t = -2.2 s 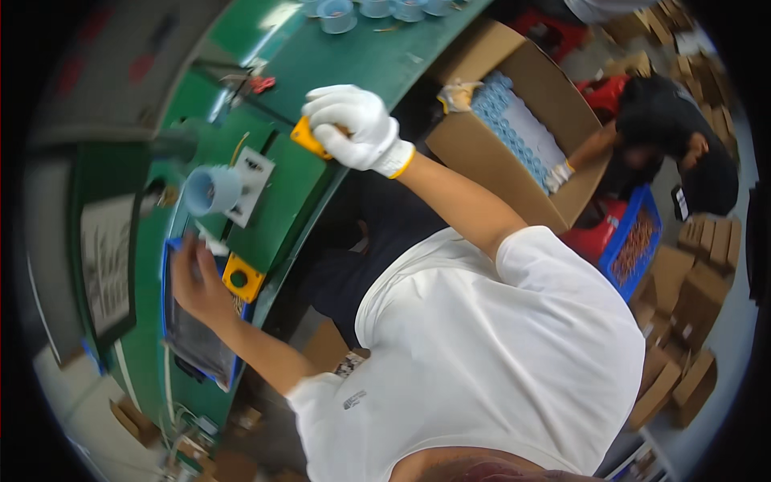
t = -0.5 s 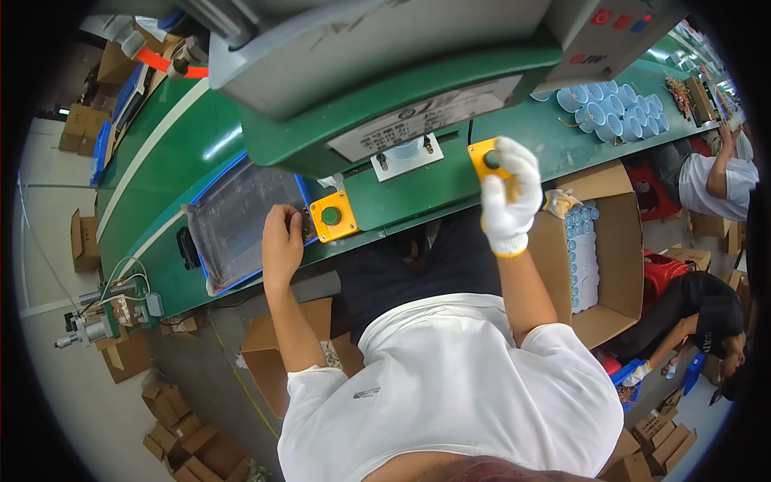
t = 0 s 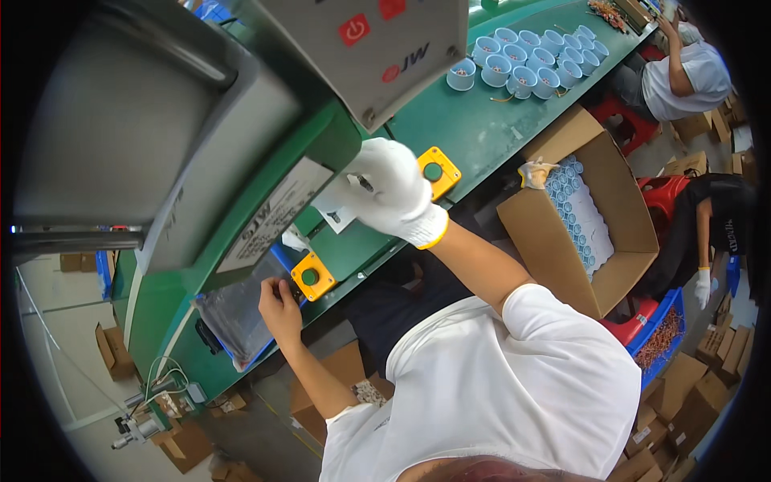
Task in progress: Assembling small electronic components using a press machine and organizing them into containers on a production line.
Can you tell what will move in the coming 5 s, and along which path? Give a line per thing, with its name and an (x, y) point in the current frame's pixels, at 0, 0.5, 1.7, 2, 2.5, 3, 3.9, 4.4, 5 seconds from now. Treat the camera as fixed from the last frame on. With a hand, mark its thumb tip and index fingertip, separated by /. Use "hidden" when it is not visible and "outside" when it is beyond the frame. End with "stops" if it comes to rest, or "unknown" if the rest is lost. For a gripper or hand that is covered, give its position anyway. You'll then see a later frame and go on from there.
light blue plastic cup housing: hidden hidden hidden (440, 115) (415, 141) stops
light blue plastic cup housing: hidden hidden hidden hidden (483, 51) (425, 101) stops
light blue plastic cup housing: hidden hidden hidden hidden (495, 73) (445, 132) stops
light blue plastic cup housing: hidden hidden hidden hidden hidden hidden hidden (528, 65) (475, 85)
light blue plastic cup housing: hidden hidden hidden hidden hidden hidden (544, 85) (540, 93) (492, 114)
right hand: (325, 201)/(325, 167) (347, 192)/(346, 154) (467, 59)/(467, 47) (444, 98)/(438, 89) (498, 57)/(492, 51) (455, 93)/(453, 85) (509, 59)/(508, 47) (544, 75)/(541, 67) (494, 91)/(494, 85)

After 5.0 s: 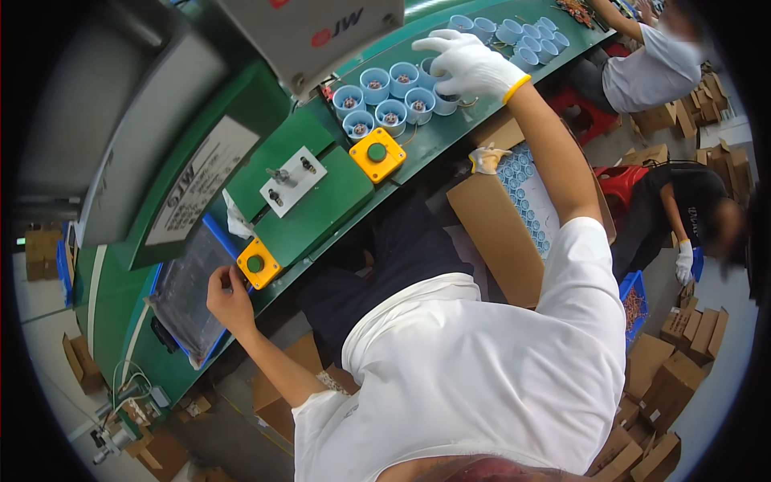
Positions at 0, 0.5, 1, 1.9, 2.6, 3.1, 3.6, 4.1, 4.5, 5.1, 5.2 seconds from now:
light blue plastic cup housing: (460, 25) (459, 33) (455, 64) hidden (445, 52) stops
light blue plastic cup housing: (482, 30) (478, 38) (469, 91) hidden (460, 74) stops
light blue plastic cup housing: hidden hidden hidden (527, 66) (509, 51) hidden hidden hidden (366, 64) stops
light blue plastic cup housing: hidden hidden hidden hidden (516, 33) hidden hidden hidden (389, 54) stops
light blue plastic cup housing: hidden hidden hidden (512, 34) (512, 34) (512, 34) (512, 35) (419, 24) (414, 48) stops
light blue plastic cup housing: hidden hidden hidden hidden hidden hidden hidden (546, 52) (546, 52) (540, 53) (530, 56)
right hand: (449, 77)/(449, 71) (468, 29)/(484, 33) (470, 74)/(472, 68) (440, 83)/(436, 56) (516, 41)/(522, 39) (350, 57)/(362, 46) (516, 14)/(533, 21) (429, 14)/(447, 21) (450, 11)/(464, 20) (543, 43)/(546, 38) (533, 46)/(535, 40)

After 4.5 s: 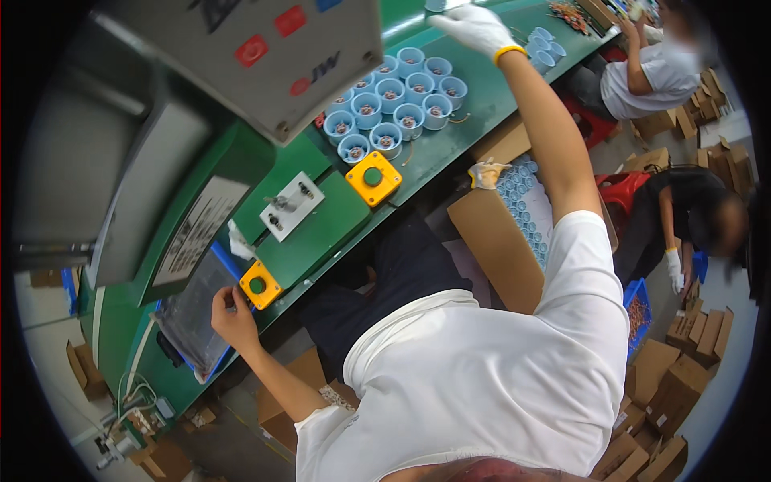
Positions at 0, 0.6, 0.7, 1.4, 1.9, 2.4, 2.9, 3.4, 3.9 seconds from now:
light blue plastic cup housing: hidden (535, 47) (522, 50) (464, 67) (464, 67) (464, 67) (464, 67) (464, 67) hidden
light blue plastic cup housing: (542, 61) (537, 63) (526, 67) (479, 89) (479, 89) (479, 89) (479, 89) (479, 89) hidden
light blue plastic cup housing: hidden hidden hidden (545, 39) (545, 41) (436, 124) (405, 136) (400, 150) (412, 149)
right hand: (443, 25)/(458, 33) (539, 53)/(542, 47) (529, 56)/(531, 50) (554, 48)/(543, 32) (541, 42)/(548, 41) (456, 140)/(450, 131) (419, 155)/(422, 150) (425, 155)/(412, 149) (538, 48)/(531, 37)

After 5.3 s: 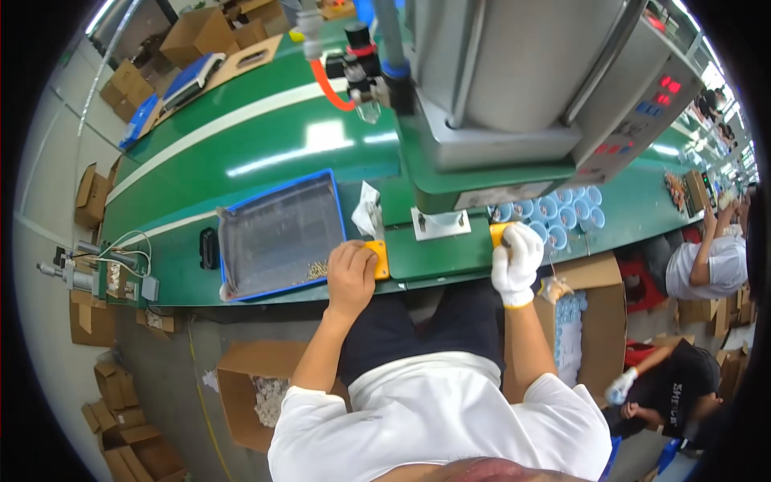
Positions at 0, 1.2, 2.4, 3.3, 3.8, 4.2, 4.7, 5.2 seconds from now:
light blue plastic cup housing: hidden hidden (443, 211) (443, 211) (443, 211) (443, 211) (520, 193) hidden
left hand: (374, 254)/(371, 253) (391, 230)/(386, 225) (397, 229)/(394, 219) (313, 254)/(306, 241) (325, 265)/(319, 260) (327, 242)/(321, 242) (386, 241)/(379, 240) (385, 244)/(377, 243)
right hand: (502, 245)/(506, 229) (499, 246)/(502, 235) (502, 245)/(509, 236) (499, 240)/(506, 228) (500, 238)/(504, 229) (450, 241)/(481, 193) (511, 191)/(533, 183) (527, 153)/(532, 144)

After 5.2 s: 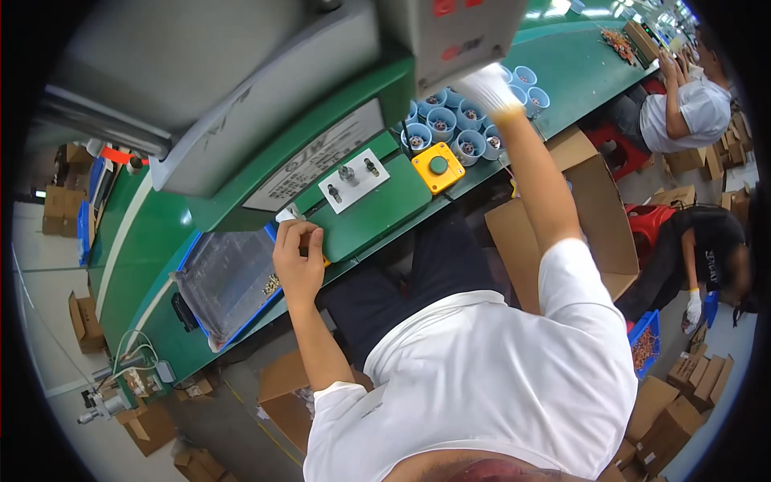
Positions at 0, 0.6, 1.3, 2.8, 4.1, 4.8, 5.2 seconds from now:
light blue plastic cup housing: hidden (373, 162) (347, 173) stops
left hand: (319, 227)/(312, 229) (310, 219)/(307, 219) (311, 246)/(307, 244) (311, 215)/(305, 216) (322, 239)/(312, 235) (267, 244)/(258, 237) (276, 251)/(272, 246)
right hand: (433, 63)/(437, 52) (362, 192)/(375, 135) (413, 184)/(424, 144) (434, 174)/(436, 161) (438, 170)/(440, 160) (519, 459)/(489, 473) (551, 385)/(539, 394)

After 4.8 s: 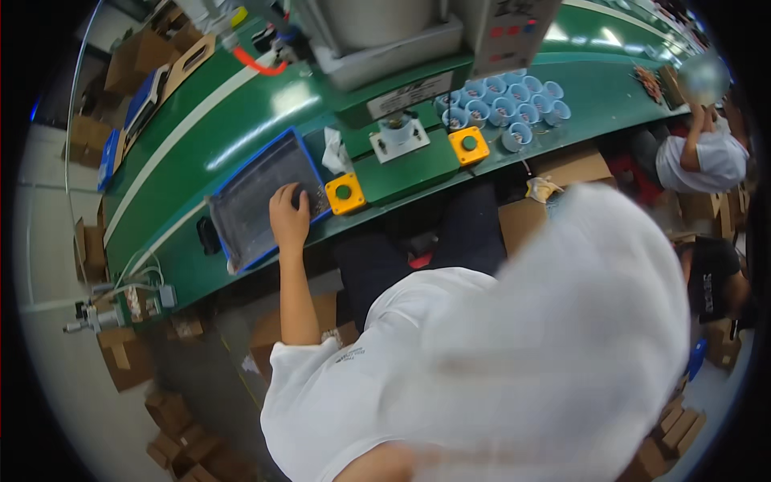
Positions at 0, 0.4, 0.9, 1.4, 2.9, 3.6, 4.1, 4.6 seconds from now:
light blue plastic cup housing: (395, 129) (395, 129) (396, 141) (499, 104) hidden hidden hidden hidden
left hand: (303, 194)/(296, 187) (310, 201)/(306, 197) (314, 203)/(311, 200) (313, 201)/(309, 201) (321, 208)/(317, 202) (313, 206)/(310, 204) (350, 209)/(348, 205) (342, 199)/(341, 197)
right hand: (512, 290)/(492, 284) (532, 256)/(521, 235) (390, 151)/(408, 115) (476, 98)/(486, 87) (381, 140)/(397, 112) (382, 139)/(399, 117) (476, 155)/(474, 145) (457, 150)/(458, 138)

